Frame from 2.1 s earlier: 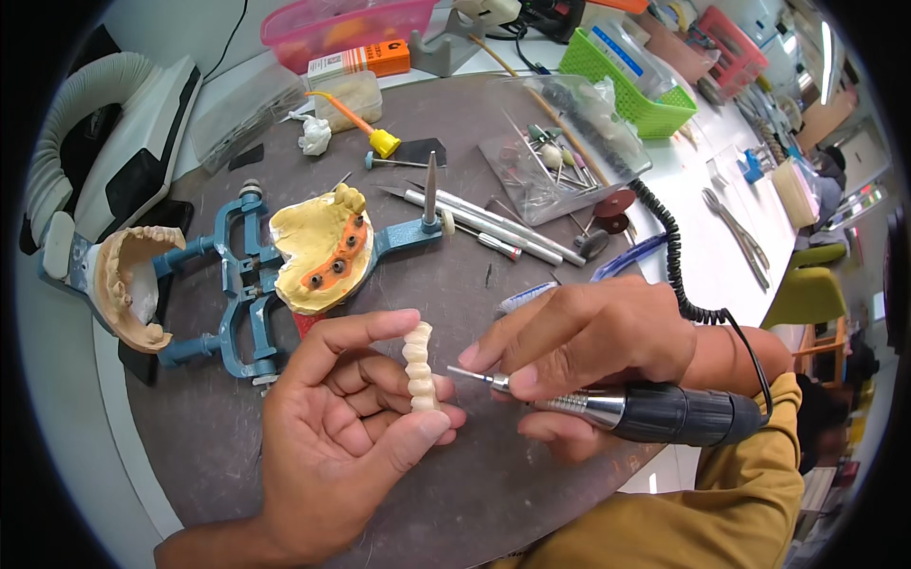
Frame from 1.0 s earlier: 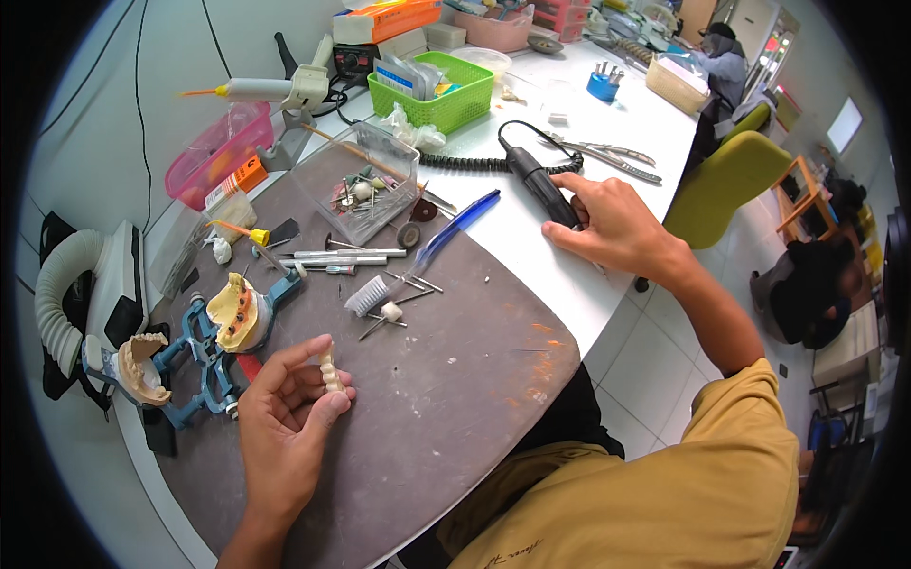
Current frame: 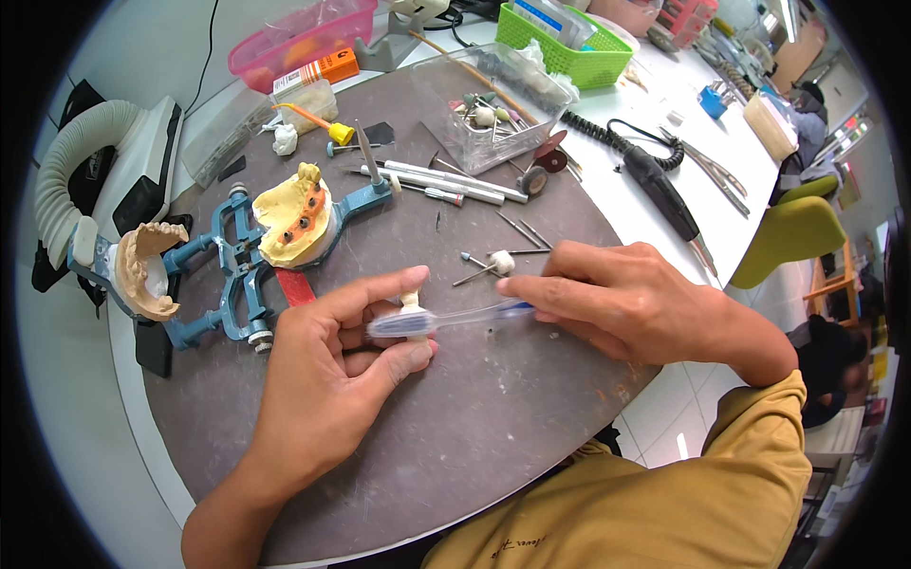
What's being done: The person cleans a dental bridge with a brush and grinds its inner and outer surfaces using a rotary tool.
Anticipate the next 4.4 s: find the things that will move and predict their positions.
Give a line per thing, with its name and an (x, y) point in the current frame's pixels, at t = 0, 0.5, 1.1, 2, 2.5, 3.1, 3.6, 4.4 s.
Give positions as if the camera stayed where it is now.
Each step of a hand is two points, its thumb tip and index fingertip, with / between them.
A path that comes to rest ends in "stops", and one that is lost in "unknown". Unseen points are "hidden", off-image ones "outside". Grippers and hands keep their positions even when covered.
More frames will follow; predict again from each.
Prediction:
ivory dental bridge: (411, 304) (420, 314) (414, 321) (407, 315) (411, 325) (392, 310) (392, 335) (412, 348)
blue and clear toothbrush: (491, 313) (552, 303) (559, 305) (548, 298) (486, 308) (469, 277) (515, 239) (515, 239)
left hand: (426, 356)/(417, 277) (434, 363)/(421, 276) (431, 365)/(421, 283) (425, 358)/(409, 268) (430, 351)/(391, 262) (416, 343)/(347, 231) (386, 339)/(369, 292) (371, 338)/(383, 323)
right hand: (545, 321)/(519, 290) (608, 312)/(575, 278) (613, 309)/(579, 270) (593, 306)/(560, 277) (547, 320)/(505, 282) (528, 302)/(529, 276) (475, 333)/(482, 286) (471, 351)/(464, 328)

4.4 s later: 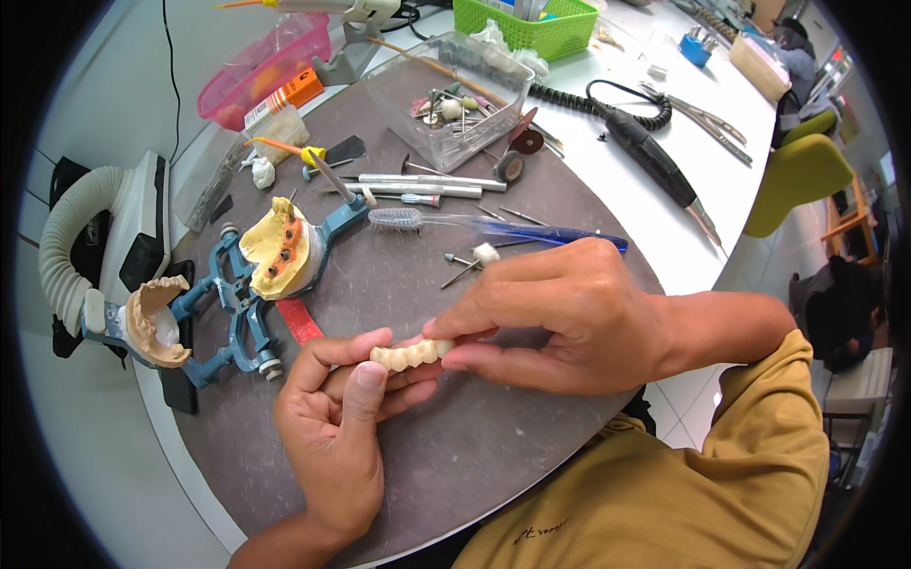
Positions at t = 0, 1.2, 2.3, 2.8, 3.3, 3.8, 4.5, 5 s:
ivory dental bridge: (410, 356) (419, 358) (383, 345) (398, 356) stops
black rotary tool with coiled cord: (658, 165) (658, 165) (663, 170) (679, 176) (779, 270) (690, 261) (656, 257) (661, 243)
left hand: (366, 353)/(380, 335) (374, 364)/(387, 347) (366, 371)/(368, 347) (386, 374)/(382, 312) (707, 354)/(715, 224) (702, 312)/(691, 247) (695, 288)/(670, 263) (684, 292)/(668, 252)
right hand: (466, 352)/(454, 331) (466, 352)/(458, 330) (684, 186)/(661, 157) (679, 191)/(651, 138) (759, 340)/(762, 230) (718, 274)/(684, 241) (571, 167)/(561, 210) (655, 277)/(656, 205)

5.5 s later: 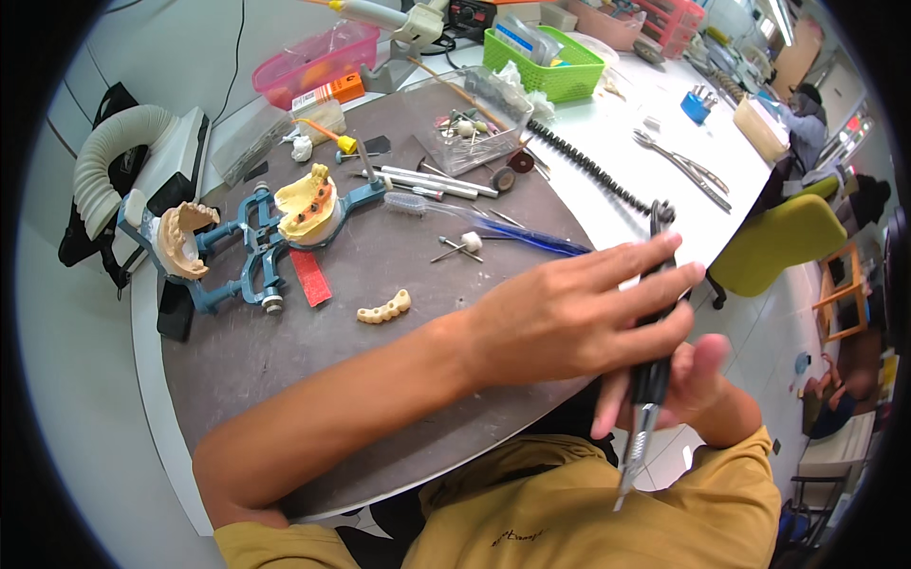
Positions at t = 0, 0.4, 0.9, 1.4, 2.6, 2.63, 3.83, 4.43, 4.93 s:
ivory dental bridge: (386, 309) (386, 309) (363, 296) (357, 310) (367, 323) (369, 321) (369, 315) (377, 322) (384, 324)
black rotary tool with coiled cord: (651, 363) (634, 273) (493, 293) (535, 268) (533, 306) (537, 305) (540, 299) (529, 284) (529, 282)
left hand: (641, 337)/(674, 307) (377, 330)/(372, 283) (376, 309)/(359, 285) (367, 317)/(348, 287) (377, 331)/(354, 299) (378, 331)/(355, 299) (381, 325)/(363, 285) (379, 320)/(363, 269) (385, 327)/(380, 273)
right hand: (712, 347)/(608, 416) (532, 321)/(510, 299) (406, 307)/(396, 271) (418, 310)/(407, 261) (418, 318)/(421, 286) (420, 318)/(423, 286) (421, 318)/(422, 290) (417, 292)/(424, 259) (413, 294)/(417, 268)

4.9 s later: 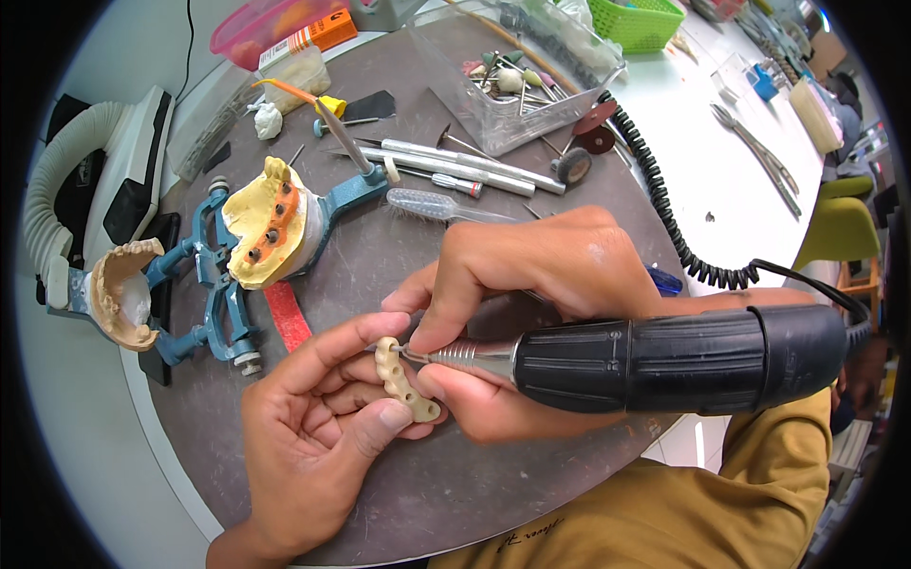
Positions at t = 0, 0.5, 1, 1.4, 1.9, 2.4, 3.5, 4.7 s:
ivory dental bridge: (399, 383) (398, 391) (405, 386) (406, 389) (407, 388) (410, 397) stops
black rotary tool with coiled cord: (619, 366) (627, 311) (649, 294) (637, 315) (630, 321) (638, 271) (614, 231) (628, 217)
left hand: (401, 403)/(387, 310) (421, 406)/(379, 311) (407, 401)/(403, 317) (411, 392)/(403, 332) (411, 392)/(408, 339) (415, 401)/(411, 341) (432, 415)/(432, 363) (409, 417)/(423, 347)
right hand: (441, 370)/(446, 330) (404, 376)/(432, 345) (446, 349)/(470, 327) (423, 361)/(446, 339) (442, 356)/(452, 334) (447, 362)/(470, 328) (457, 363)/(493, 328) (452, 365)/(493, 332)

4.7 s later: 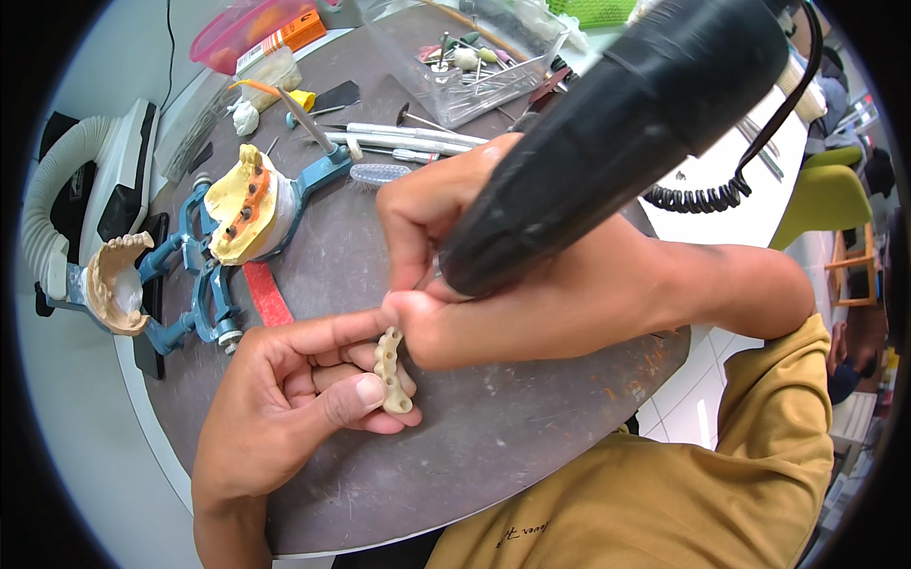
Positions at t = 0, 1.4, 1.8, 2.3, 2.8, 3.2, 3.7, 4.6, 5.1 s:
ivory dental bridge: (389, 371) (395, 391) (395, 391) (395, 373) (393, 372) (395, 375) (395, 376) (377, 350) (387, 344)
black rotary tool with coiled cord: (576, 168) (550, 168) (560, 185) (583, 177) (582, 172) (596, 197) (560, 153) (630, 326) (618, 290)
left hand: (381, 385)/(396, 319) (392, 387)/(403, 332) (394, 384)/(405, 332) (389, 384)/(400, 319) (388, 384)/(401, 321) (388, 384)/(401, 321) (393, 386)/(405, 324) (388, 364)/(370, 291) (390, 363)/(384, 289)
right hand: (413, 324)/(452, 291) (392, 345)/(438, 319) (389, 342)/(438, 315) (410, 315)/(450, 295) (417, 311)/(448, 292) (418, 321)/(455, 298) (402, 312)/(443, 297) (449, 372)/(451, 355) (431, 374)/(444, 356)

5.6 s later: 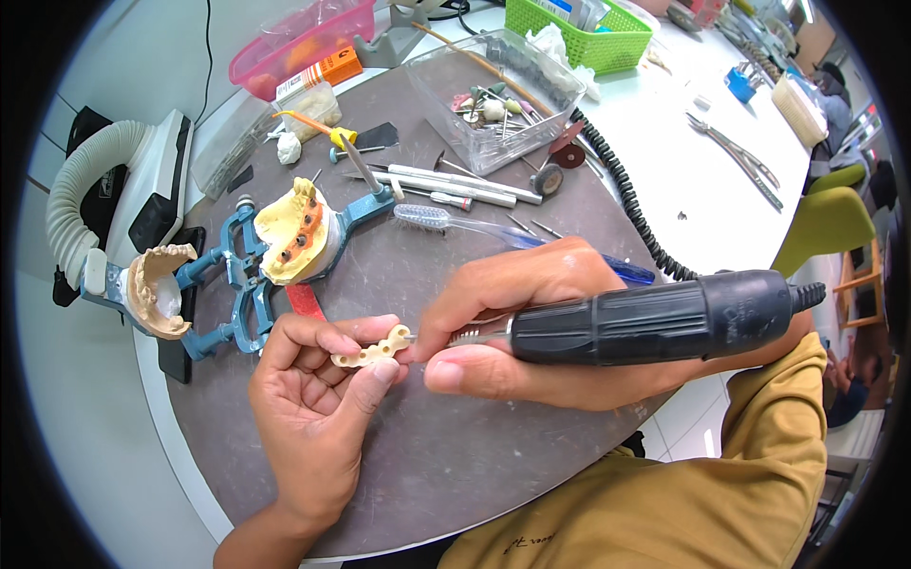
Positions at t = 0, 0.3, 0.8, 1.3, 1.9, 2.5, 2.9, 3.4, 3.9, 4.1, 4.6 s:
ivory dental bridge: (374, 350) (381, 358) (398, 345) (407, 369) (413, 374) (411, 372) (407, 372) (407, 380) (408, 387) stops
black rotary tool with coiled cord: (612, 326) (583, 350) (576, 365) (617, 367) (599, 380) (592, 390) (608, 380) (594, 372) (602, 334) (600, 316) (609, 322)
left hand: (388, 366)/(343, 348) (395, 374)/(345, 365) (394, 355)/(384, 314) (393, 361)/(394, 327) (395, 363)/(392, 331) (394, 356)/(391, 328) (389, 354)/(390, 329) (396, 359)/(401, 333) (402, 365)/(413, 342) stops
right hand: (443, 379)/(432, 350) (429, 342)/(427, 306) (427, 346)/(400, 317) (456, 377)/(467, 339) (446, 380)/(444, 351) (442, 374)/(443, 345) (447, 372)/(454, 340) (447, 364)/(450, 332) (446, 370)/(456, 335) (446, 363)/(454, 329) (453, 366)/(458, 335)

